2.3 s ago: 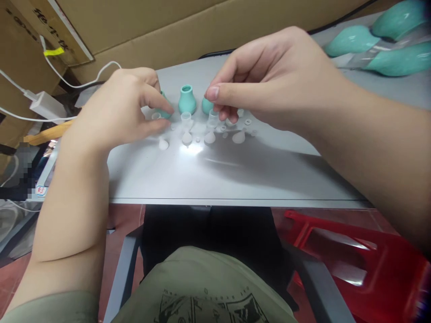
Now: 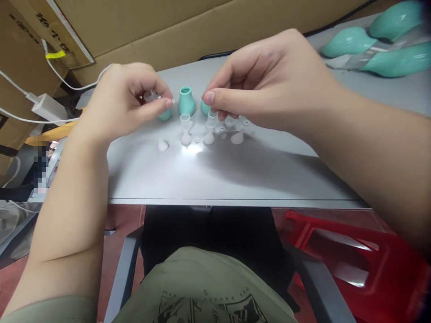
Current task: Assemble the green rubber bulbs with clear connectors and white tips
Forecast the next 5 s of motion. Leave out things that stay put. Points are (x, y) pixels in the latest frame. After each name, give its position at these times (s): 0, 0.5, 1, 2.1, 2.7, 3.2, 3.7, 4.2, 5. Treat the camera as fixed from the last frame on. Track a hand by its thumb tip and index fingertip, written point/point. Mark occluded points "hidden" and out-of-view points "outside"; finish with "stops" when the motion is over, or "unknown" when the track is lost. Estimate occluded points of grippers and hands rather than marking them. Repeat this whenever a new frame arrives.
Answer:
clear plastic connector: (151, 96) (174, 94) (185, 86) (198, 99) (199, 98) (200, 100) (199, 100) (194, 88) (202, 92)
small white round cap: (172, 101) (199, 95) (197, 88) (201, 89) (202, 90) (203, 93) (202, 95) (200, 81) hidden
left hand: (179, 104)/(171, 109) (225, 125)/(232, 87) (277, 99)/(277, 32) (199, 132)/(198, 86) (206, 124)/(200, 92) (211, 122)/(200, 87) (214, 122)/(206, 93) (205, 111)/(202, 80) (204, 121)/(202, 77)
right hand: (202, 99)/(206, 104) (198, 94)/(198, 103) (202, 82)/(206, 85) (206, 86)/(202, 84) (197, 95)/(202, 83) (202, 88)/(207, 87) (197, 96)/(212, 81) (196, 97)/(207, 81) (204, 100)/(214, 97)

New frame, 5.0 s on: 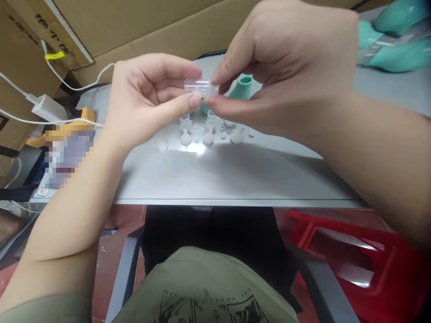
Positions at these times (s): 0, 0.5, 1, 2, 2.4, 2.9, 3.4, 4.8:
green rubber bulb: hidden hidden hidden (164, 110) (163, 105) (156, 93) (140, 69) (175, 96)
clear plastic connector: (201, 89) (200, 91) (200, 93) (215, 78) (227, 64) (221, 66) (223, 64) (210, 79)
small white round cap: hidden hidden hidden hidden (224, 69) (224, 57) (226, 54) (214, 70)
left hand: (203, 119)/(201, 74) (204, 117)/(199, 79) (209, 115)/(199, 83) (171, 104)/(170, 29) (164, 108)/(156, 91) (163, 94)/(150, 86) (141, 40)/(145, 51) (208, 99)/(193, 93)
right hand: (203, 98)/(213, 94) (200, 109)/(214, 97) (206, 93)/(216, 93) (211, 89)/(193, 57) (201, 97)/(216, 60) (205, 88)/(214, 66) (199, 80)/(218, 66) (203, 90)/(205, 76)

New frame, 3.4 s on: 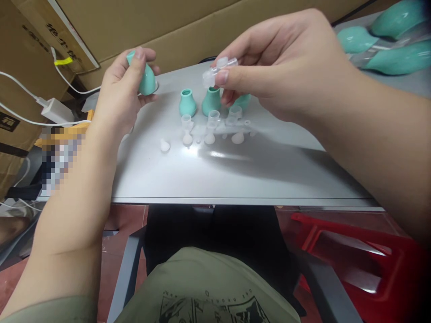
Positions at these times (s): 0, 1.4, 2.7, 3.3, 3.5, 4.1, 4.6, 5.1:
green rubber bulb: (143, 75) (176, 100) (180, 105) (180, 104) (180, 103) (180, 106) stops
clear plastic connector: (220, 72) (207, 86) (209, 95) (209, 95) (208, 95) (206, 99) stops
small white round cap: (222, 63) (210, 78) (212, 89) (213, 88) (212, 87) (210, 92) (208, 97) (207, 97)
left hand: (145, 49)/(148, 59) (206, 103)/(192, 97) (193, 110)/(198, 107) (204, 112)/(201, 103) (197, 110)/(199, 103) (195, 114)/(198, 106) (194, 119)/(193, 105) (190, 116)/(194, 104)
right hand: (198, 86)/(215, 73) (200, 96)/(203, 83) (201, 111)/(212, 97) (203, 111)/(214, 98) (200, 113)/(216, 99) (202, 112)/(212, 105) (194, 120)/(213, 106) (199, 115)/(214, 107)

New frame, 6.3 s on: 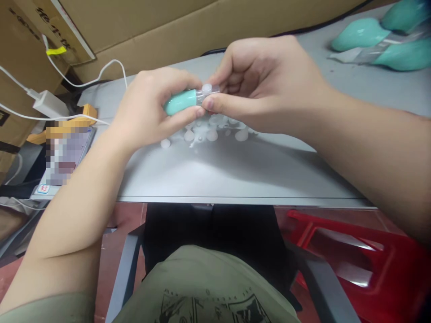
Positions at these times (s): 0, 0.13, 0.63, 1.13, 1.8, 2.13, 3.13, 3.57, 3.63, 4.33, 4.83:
green rubber bulb: (181, 102) (173, 95) (156, 78) (162, 84) (164, 89) (165, 92) (169, 95) (170, 95) (170, 96) (171, 98) (172, 100)
clear plastic connector: (206, 93) (202, 85) (180, 63) (186, 69) (184, 76) (185, 80) (190, 86) (191, 86) (191, 87) (192, 90) (191, 94)
small white round cap: (207, 88) (200, 79) (175, 56) (181, 63) (180, 71) (182, 74) (187, 81) (188, 81) (188, 82) (189, 86) (189, 90)
white tapered tip: (166, 143) (166, 143) (167, 140) (168, 138) (216, 66) (215, 70) (208, 79) (208, 82) (208, 82) (207, 87) (205, 92)
left hand: (201, 109)/(204, 103) (198, 102)/(199, 91) (179, 83)/(170, 73) (189, 93)/(178, 79) (195, 91)/(182, 86) (196, 95)/(185, 90) (195, 93)/(190, 99) (195, 98)/(193, 100) (194, 98)/(193, 100) (209, 103)/(190, 104) (207, 104)/(190, 108)
right hand: (198, 109)/(210, 95) (197, 104)/(207, 77) (173, 148)/(158, 144) (176, 141)/(172, 149) (204, 78)/(218, 43) (204, 88)/(212, 57) (205, 83)/(205, 74) (203, 84)/(202, 78) (204, 84)/(202, 79) (206, 88)/(203, 85) (202, 91)/(201, 89)

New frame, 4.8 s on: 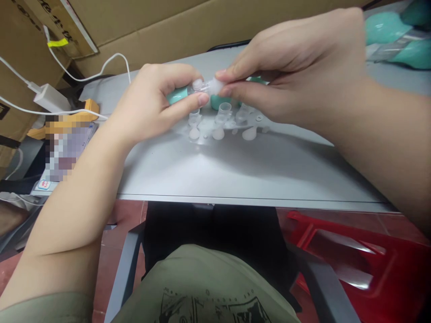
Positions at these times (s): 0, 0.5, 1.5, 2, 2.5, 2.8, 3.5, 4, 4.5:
green rubber bulb: (178, 95) (178, 94) (177, 92) (177, 90) (172, 94) (168, 97) (168, 97) hidden hidden
clear plastic connector: (200, 89) (201, 85) (198, 81) (196, 78) (167, 62) (164, 73) hidden hidden hidden
small white round cap: (197, 84) (199, 81) (197, 76) (196, 74) hidden hidden hidden hidden hidden
white tapered tip: (215, 86) (216, 83) (208, 85) (207, 78) (167, 40) (161, 55) (158, 56) stops
left hand: (218, 99)/(197, 104) (212, 96)/(199, 97) (219, 105)/(191, 87) (200, 99)/(200, 79) (188, 67)/(168, 64) (178, 82)/(159, 69) (163, 52)/outside (194, 117)/(203, 122) (194, 135)/(193, 136)
right hand: (212, 85)/(210, 83) (206, 91)/(216, 80) (207, 96)/(222, 90) (199, 84)/(216, 78) (217, 93)/(210, 104) (215, 103)/(208, 113) (206, 127)/(206, 134) (208, 134)/(207, 137) (211, 129)/(210, 138)

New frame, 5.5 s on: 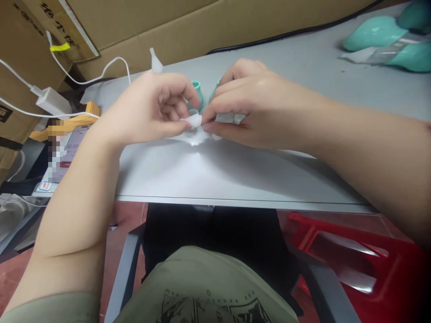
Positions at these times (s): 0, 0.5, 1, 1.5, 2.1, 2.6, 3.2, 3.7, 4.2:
white tapered tip: (193, 120) (197, 93) (202, 92) (203, 90) (204, 90) (206, 91) (207, 94) (209, 97) (209, 100)
tiny translucent valve: (203, 125) (210, 91) (211, 88) (212, 86) hidden hidden hidden hidden hidden
left hand: (192, 130)/(195, 120) (206, 117)/(214, 81) (203, 129)/(204, 89) (196, 127)/(206, 83) (195, 124)/(203, 85) (202, 119)/(205, 85) (214, 113)/(210, 91) (237, 113)/(228, 69) (220, 116)/(211, 108)
right hand: (204, 125)/(202, 131) (216, 85)/(205, 87) (211, 88)/(208, 92) (212, 84)/(212, 87) (211, 84)/(214, 86) (202, 93)/(215, 88) (203, 95)/(214, 88) (205, 103)/(218, 89) (204, 105)/(218, 93)

